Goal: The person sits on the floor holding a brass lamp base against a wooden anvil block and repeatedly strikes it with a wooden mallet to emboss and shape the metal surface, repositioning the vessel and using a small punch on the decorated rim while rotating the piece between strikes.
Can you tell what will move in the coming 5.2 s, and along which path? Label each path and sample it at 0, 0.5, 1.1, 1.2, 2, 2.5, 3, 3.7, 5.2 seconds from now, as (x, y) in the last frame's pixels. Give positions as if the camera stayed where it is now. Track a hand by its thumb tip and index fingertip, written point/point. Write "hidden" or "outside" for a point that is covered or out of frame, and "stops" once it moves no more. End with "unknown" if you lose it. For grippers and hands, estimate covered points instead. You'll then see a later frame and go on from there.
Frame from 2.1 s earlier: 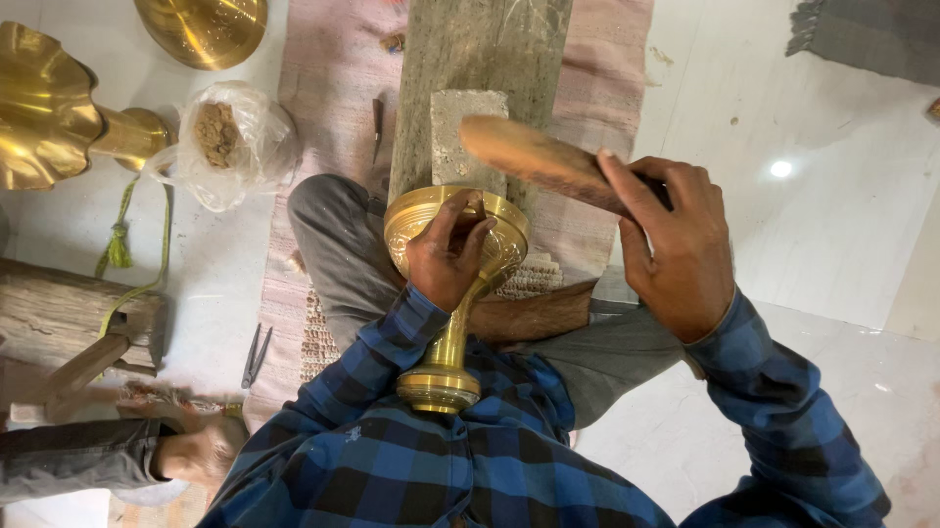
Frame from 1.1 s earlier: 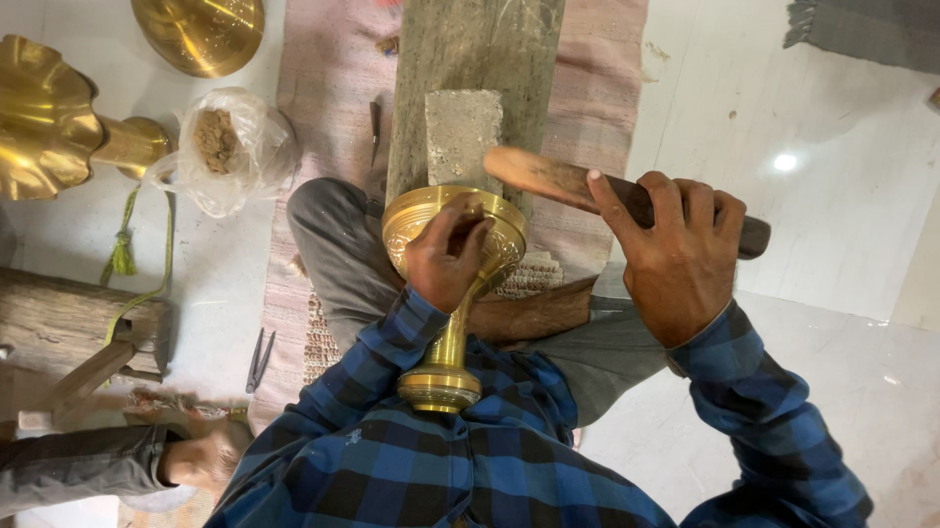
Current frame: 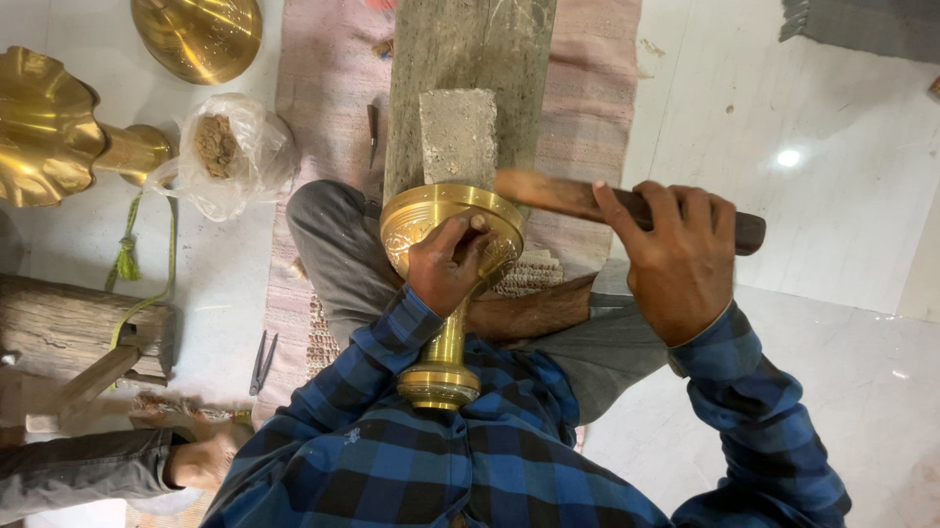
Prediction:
wooden mallet stick: (624, 208) (580, 220) (587, 224) (586, 225) (600, 233) (583, 227) (579, 232) (552, 250) (581, 287)
small metal punch: (476, 229) (476, 231) (477, 233) (476, 236) (479, 237) (480, 237) (457, 219) (422, 192) (527, 250)
left hand: (486, 237)/(478, 219) (484, 240)/(484, 218) (491, 239)/(479, 225) (488, 242)/(481, 225) (488, 243)/(485, 220) (488, 245)/(485, 225) (490, 244)/(491, 230) (439, 205)/(430, 193) (504, 261)/(542, 238)
right hand: (649, 230)/(606, 190) (627, 229)/(574, 204) (626, 242)/(599, 205) (627, 246)/(605, 207) (632, 252)/(582, 221) (622, 248)/(613, 205) (621, 245)/(598, 214) (564, 289)/(579, 247) (571, 322)/(599, 287)

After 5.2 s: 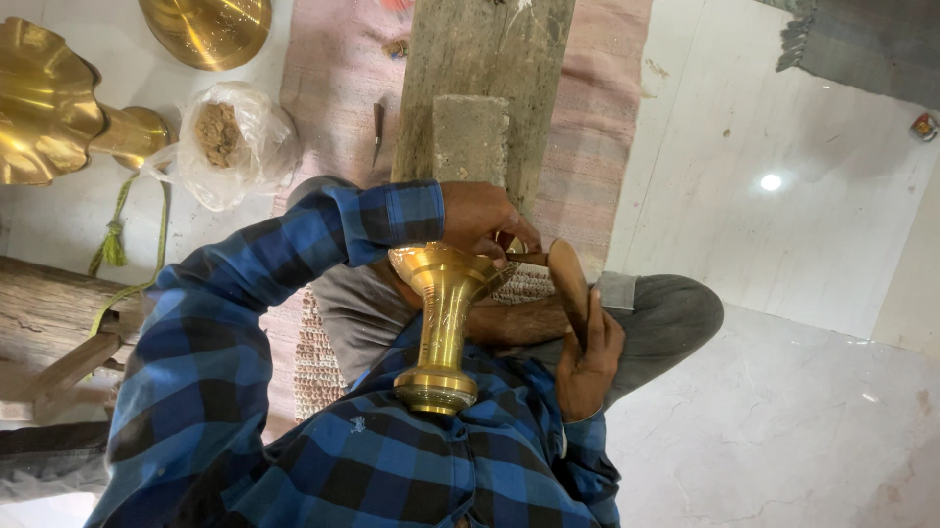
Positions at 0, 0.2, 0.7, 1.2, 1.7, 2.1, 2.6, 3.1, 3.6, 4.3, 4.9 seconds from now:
wooden mallet stick: (574, 298) (617, 314) (560, 258) (593, 208) (590, 217) (586, 226) (562, 213) (586, 219) (550, 279) (552, 317) (569, 314)
small metal punch: (526, 258) (526, 256) (494, 216) (497, 218) (483, 219) (461, 236) (461, 233) (461, 231) (507, 221) (529, 268) (529, 269)
left hand: (502, 268)/(541, 247) (500, 267)/(539, 248) (487, 239)/(501, 200) (490, 241)/(509, 203) (488, 232)/(497, 204) (471, 248)/(460, 225) (469, 249)/(464, 228) (469, 245)/(459, 218) (506, 239)/(538, 212) (501, 274)/(542, 267) (500, 274)/(543, 266)
right hand: (563, 331)/(592, 299) (583, 326)/(631, 305) (585, 306)/(591, 259) (625, 248)/(626, 199) (625, 254)/(616, 207) (615, 247)/(579, 209) (595, 231)/(542, 202) (623, 237)/(572, 199) (548, 316)/(571, 278) (543, 344)/(567, 305) (553, 342)/(593, 315)

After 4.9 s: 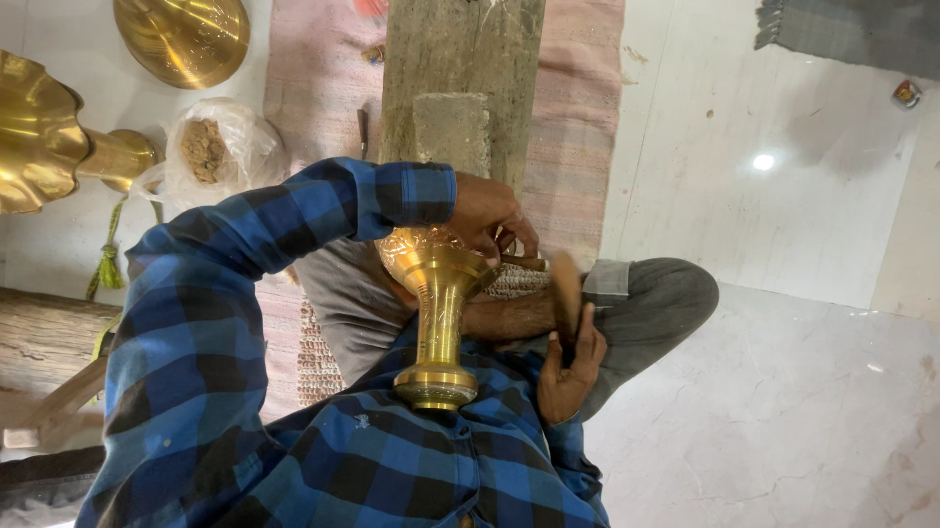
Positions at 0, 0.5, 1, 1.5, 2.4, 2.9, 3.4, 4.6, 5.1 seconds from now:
wooden mallet stick: (567, 305) (589, 311) (569, 302) (592, 308) (590, 308) (626, 303) (572, 284) (621, 272) (638, 271)
small metal punch: (523, 263) (521, 260) (521, 258) (520, 255) (521, 251) (522, 249) (520, 246) (517, 235) (517, 235)
left hand: (495, 270)/(537, 259) (490, 268)/(529, 252) (497, 269)/(535, 256) (495, 263)/(530, 253) (497, 261)/(533, 246) (501, 259)/(536, 245) (497, 254)/(531, 241) (495, 251)/(528, 227) (497, 251)/(530, 228)
right hand: (553, 334)/(590, 305) (563, 331)/(600, 304) (557, 329)/(591, 302) (569, 323)/(607, 297) (559, 317)/(595, 289) (578, 318)/(625, 300) (567, 314)/(593, 279) (583, 294)/(629, 266) (593, 296)/(639, 266)

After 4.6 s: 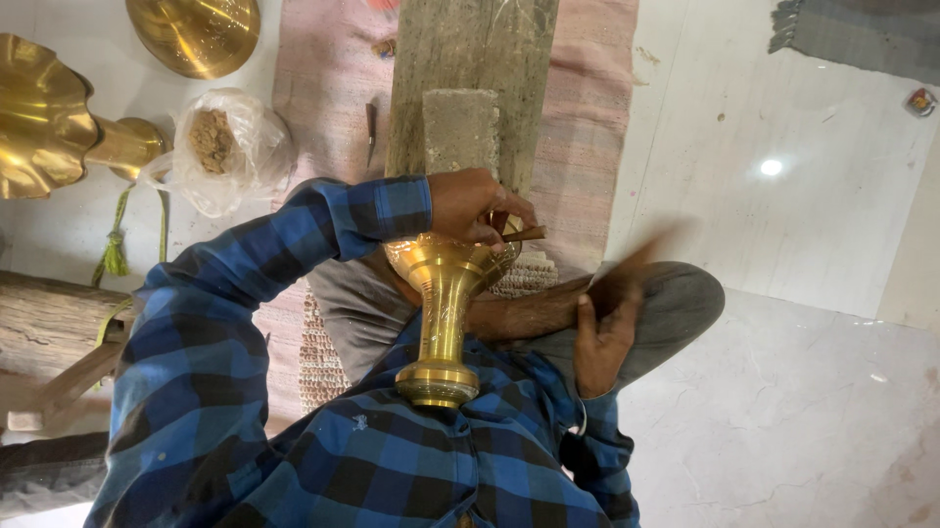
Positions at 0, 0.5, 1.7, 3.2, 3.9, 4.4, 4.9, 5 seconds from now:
wooden mallet stick: (626, 274) (643, 274) (631, 250) (584, 246) (582, 232) (576, 223) (629, 208) (587, 218)
small metal punch: (523, 235) (522, 234) (516, 226) (503, 200) (512, 216) (510, 215) stops
left hand: (500, 250)/(533, 227) (502, 250)/(535, 228) (495, 241)/(530, 212) (492, 220)/(518, 178) (497, 239)/(525, 196) stops
right hand: (587, 295)/(634, 268) (597, 298)/(645, 269) (604, 283)/(647, 251) (573, 290)/(602, 248) (594, 280)/(610, 237) (594, 269)/(601, 224) (613, 254)/(637, 224) (612, 261)/(618, 214)

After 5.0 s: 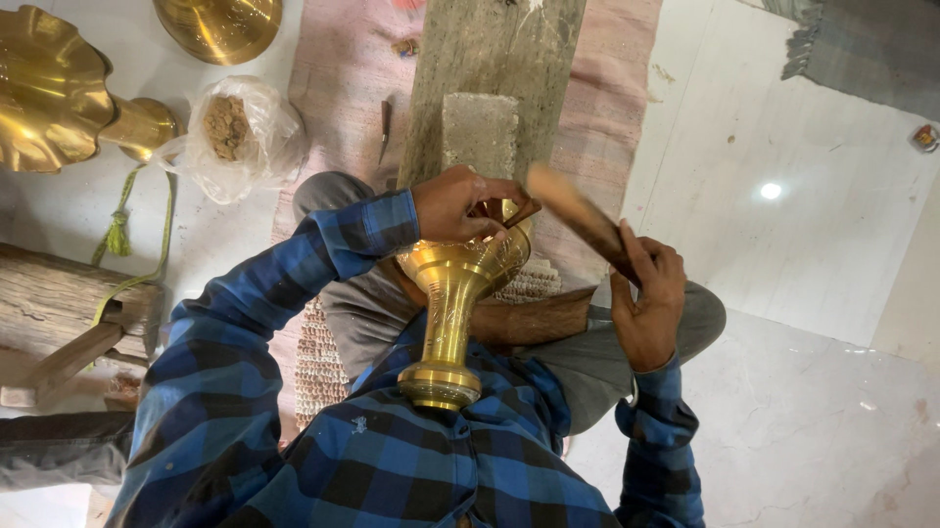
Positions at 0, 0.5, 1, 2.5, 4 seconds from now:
wooden mallet stick: (595, 229) (643, 211) (587, 214) (582, 199) (580, 179)
small metal punch: (520, 214) (518, 214) (516, 213) (513, 206) (502, 208)
left hand: (505, 238)/(530, 204) (506, 237)/(532, 198) (507, 239)/(528, 199) (505, 233)/(525, 190) (500, 228)/(510, 190)
right hand: (617, 273)/(626, 227) (626, 260)/(661, 214) (614, 259)/(614, 212) (611, 247)/(601, 199) (615, 217)/(616, 164)

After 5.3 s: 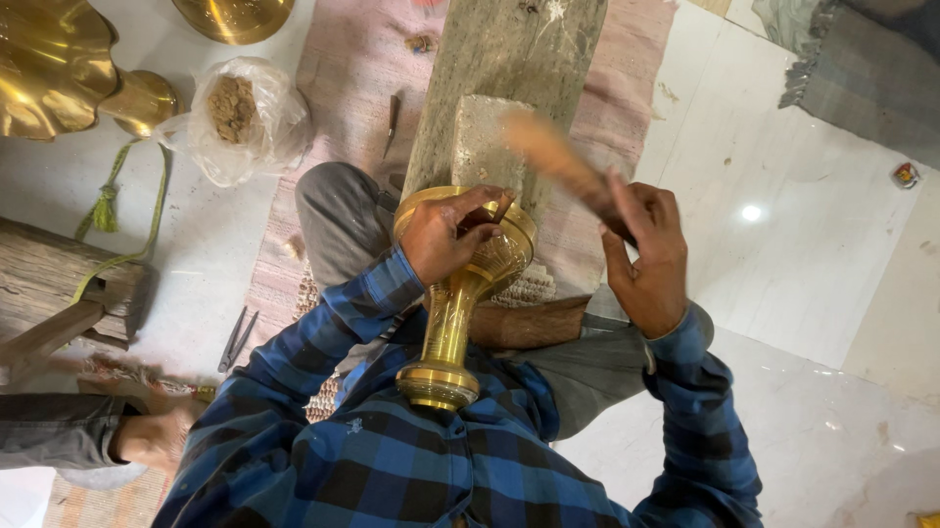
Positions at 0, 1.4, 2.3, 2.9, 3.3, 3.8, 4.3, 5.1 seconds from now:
wooden mallet stick: (583, 182) (589, 165) (569, 203) (552, 191) (571, 207) (571, 212) (574, 212) (559, 213)
small metal punch: (501, 210) (490, 211) (481, 219) (483, 215) (479, 222) (436, 208) (469, 226) hidden
left hand: (496, 234)/(505, 193) (491, 234)/(489, 197) (486, 234)/(486, 202) (484, 236)/(481, 199) (484, 235)/(481, 214) (459, 222)/(438, 194) (478, 241)/(469, 211) (477, 244)/(474, 224)
right hand: (610, 223)/(617, 165) (608, 219)/(625, 159) (604, 221)/(567, 188) (609, 224)/(591, 178) (608, 228)/(570, 194) (605, 240)/(586, 201) (609, 235)/(569, 201) (602, 230)/(537, 199)

